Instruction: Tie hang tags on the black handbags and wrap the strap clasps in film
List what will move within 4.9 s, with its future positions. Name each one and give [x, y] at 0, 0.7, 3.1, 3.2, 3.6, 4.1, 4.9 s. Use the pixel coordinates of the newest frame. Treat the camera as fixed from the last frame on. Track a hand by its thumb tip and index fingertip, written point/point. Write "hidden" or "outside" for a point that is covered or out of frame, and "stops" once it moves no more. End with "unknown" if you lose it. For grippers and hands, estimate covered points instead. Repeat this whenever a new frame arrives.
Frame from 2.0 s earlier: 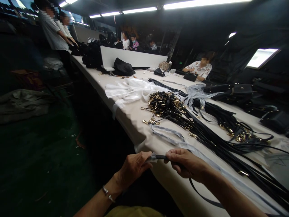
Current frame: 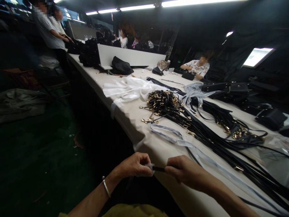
black strap with gold clasps: [162, 169] [213, 180] outside [288, 203] [272, 193] [205, 146] [172, 147]
translucent film sleeve: [150, 169] hidden outside [288, 203] [272, 193] [205, 146] [172, 147]
left hand: [152, 174]/[151, 168] [163, 171]/[161, 175] [148, 169]/[145, 170] unknown

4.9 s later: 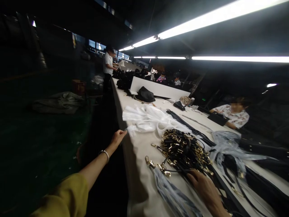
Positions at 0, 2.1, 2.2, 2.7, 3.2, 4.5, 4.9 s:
black strap with gold clasps: [190, 178] [205, 207] outside hidden outside hidden hidden
translucent film sleeve: [133, 130] [71, 177] [91, 169] [111, 214] outside outside outside
left hand: [126, 130]/[124, 134] [41, 151]/[40, 153] [88, 168]/[86, 166] outside outside outside outside
right hand: [189, 174]/[187, 171] [194, 203]/[195, 187] [196, 210]/[191, 192] outside outside outside outside

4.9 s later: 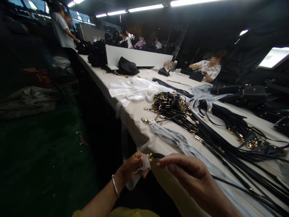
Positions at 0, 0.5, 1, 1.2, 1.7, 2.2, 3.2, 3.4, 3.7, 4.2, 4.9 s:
black strap with gold clasps: [219, 178] [223, 184] [216, 181] [219, 182] [205, 162] [209, 163] [232, 179] [215, 171] [219, 176] [221, 171] [251, 209]
translucent film sleeve: [131, 178] [132, 180] [132, 180] [135, 178] [142, 173] [121, 158] [134, 185] [132, 187] [126, 197] [134, 194] [165, 172]
left hand: [145, 157]/[148, 172] [142, 158]/[149, 169] [144, 157]/[150, 166] [147, 158]/[153, 165] [154, 173]/[159, 170] [161, 179]/[163, 164] unknown
right hand: [167, 165]/[161, 165] [169, 165]/[162, 166] [165, 169]/[158, 170] [166, 166]/[159, 167] [175, 175]/[163, 162] [176, 167]/[174, 177] [176, 164]/[177, 171] [168, 171]/[171, 180] [171, 175]/[170, 178] [179, 179]/[180, 185] [174, 179]/[172, 183]

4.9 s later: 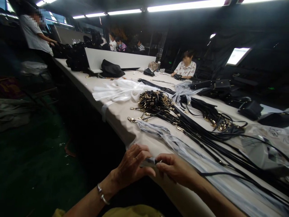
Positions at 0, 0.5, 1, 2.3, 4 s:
black strap with gold clasps: [210, 174] [188, 160] [188, 167] [195, 178] [154, 109]
translucent film sleeve: [148, 162] [145, 160] [145, 164] [149, 164] [82, 148]
left hand: [157, 174]/[151, 160] [142, 161]/[143, 161] [144, 165]/[144, 167] [144, 164]/[146, 169] [77, 148]/[79, 149]
right hand: [156, 166]/[155, 171] [154, 164]/[151, 166] [148, 165]/[147, 167] [153, 165]/[155, 171] unknown

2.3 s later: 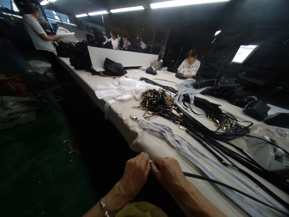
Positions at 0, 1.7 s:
black strap with gold clasps: [196, 177] [156, 107]
translucent film sleeve: [150, 162] [84, 145]
left hand: [146, 161]/[147, 167] [80, 145]/[82, 146]

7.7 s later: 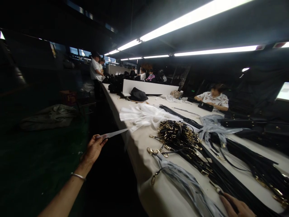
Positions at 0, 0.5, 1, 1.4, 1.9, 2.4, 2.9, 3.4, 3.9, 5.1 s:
black strap with gold clasps: hidden [231, 196] outside outside outside outside outside outside outside outside
translucent film sleeve: [124, 130] [134, 150] [152, 189] outside outside outside outside outside outside outside

